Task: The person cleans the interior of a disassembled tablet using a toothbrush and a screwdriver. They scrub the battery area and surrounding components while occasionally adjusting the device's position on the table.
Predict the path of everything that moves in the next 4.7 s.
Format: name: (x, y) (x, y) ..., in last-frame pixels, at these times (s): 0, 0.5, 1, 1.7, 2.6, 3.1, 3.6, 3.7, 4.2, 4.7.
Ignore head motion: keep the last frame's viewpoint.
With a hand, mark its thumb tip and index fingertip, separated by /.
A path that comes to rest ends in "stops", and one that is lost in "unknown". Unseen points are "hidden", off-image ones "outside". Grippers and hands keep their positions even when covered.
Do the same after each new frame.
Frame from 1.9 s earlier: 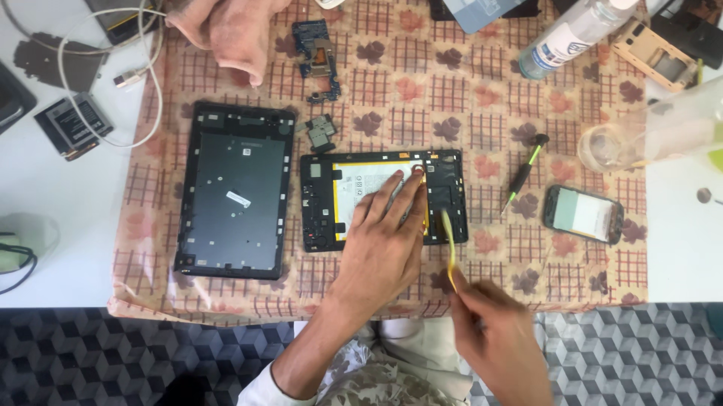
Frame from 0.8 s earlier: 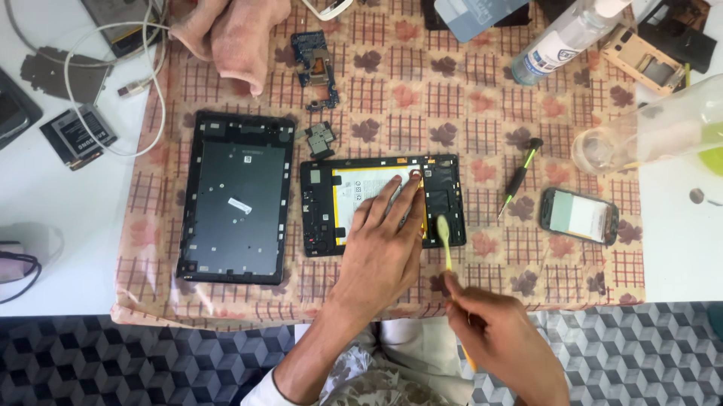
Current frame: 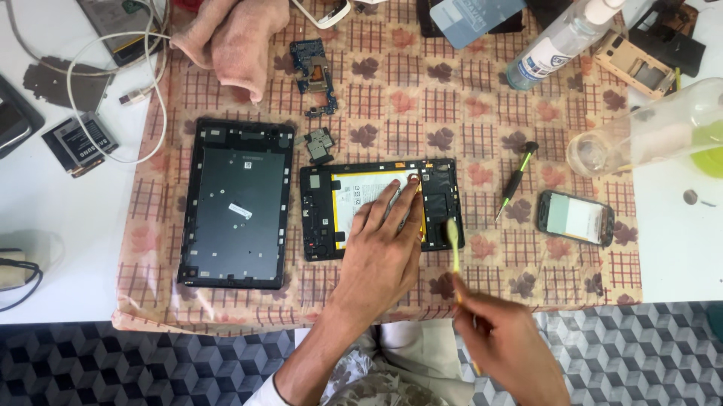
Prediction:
yellow-green toothbrush: (459, 293) (477, 300) (467, 246) (435, 225) (444, 224) (459, 218) (438, 223) (446, 241) (441, 234) (440, 213)
right hand: (459, 316)/(454, 276) (471, 321)/(464, 284) (468, 267)/(461, 229) (436, 238)/(434, 204) (440, 242)/(433, 208) (453, 234)/(450, 201) (437, 242)/(430, 207) (444, 262)/(433, 231) (440, 253)/(428, 220) (440, 232)/(432, 205)

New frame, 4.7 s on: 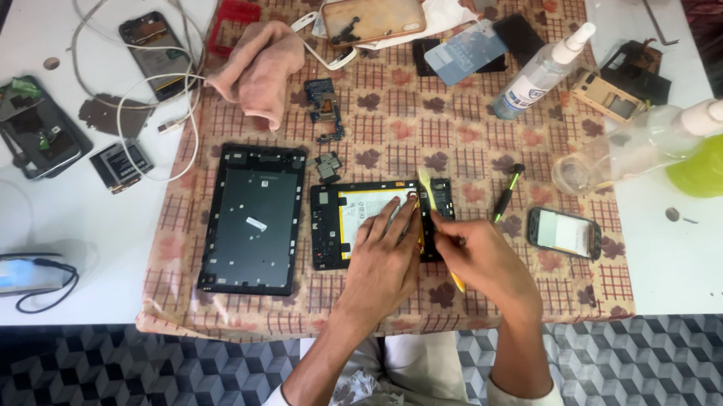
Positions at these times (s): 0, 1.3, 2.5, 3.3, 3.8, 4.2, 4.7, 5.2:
yellow-green toothbrush: (439, 230) (457, 268) (440, 268) (501, 296) (505, 332) (535, 322) (474, 298) (453, 295)
left hand: (413, 251)/(415, 214) (415, 250)/(416, 213) (412, 253)/(415, 215) (236, 269)/(312, 197) (299, 264)/(305, 214) (412, 258)/(416, 232) (424, 245)/(425, 217) (422, 246)/(425, 216)
right hand: (439, 247)/(432, 223) (458, 281)/(449, 249) (437, 283)/(431, 254) (505, 319)/(511, 277) (460, 356)/(455, 332) (539, 341)/(544, 309) (472, 303)/(461, 281) (454, 305)/(443, 275)

